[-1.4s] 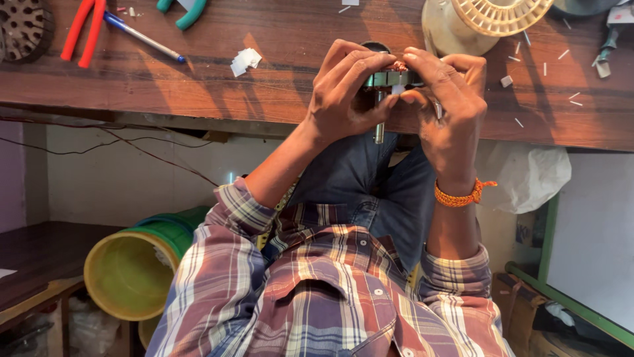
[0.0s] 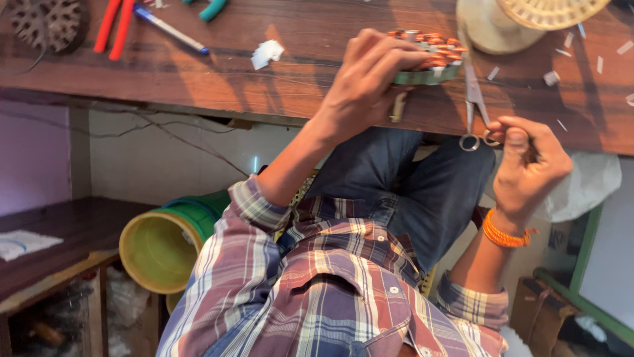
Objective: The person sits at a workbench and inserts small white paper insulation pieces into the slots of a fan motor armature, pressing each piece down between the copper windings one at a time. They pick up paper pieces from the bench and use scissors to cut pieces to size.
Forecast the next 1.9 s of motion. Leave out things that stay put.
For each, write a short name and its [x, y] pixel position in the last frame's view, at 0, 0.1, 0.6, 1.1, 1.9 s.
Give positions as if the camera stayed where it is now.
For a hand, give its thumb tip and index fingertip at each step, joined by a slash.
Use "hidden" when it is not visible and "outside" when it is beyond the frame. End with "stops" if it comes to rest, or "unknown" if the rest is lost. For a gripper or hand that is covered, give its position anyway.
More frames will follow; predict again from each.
fan motor armature with copper windings: [423, 58] [435, 50] [418, 52] stops
metal scissors: [474, 97] [474, 97] [476, 91] [485, 121] [419, 173]
small white paper piece: hidden hidden [264, 65] [275, 110] [390, 144]
left hand: [410, 86]/[424, 53] [425, 81]/[436, 43] [282, 98]/[254, 65] [270, 113]/[264, 110] [384, 144]/[389, 127]
right hand: [515, 125]/[505, 123] [507, 124]/[504, 121] [473, 133]/[507, 117] [480, 168]/[519, 129] [379, 229]/[375, 197]

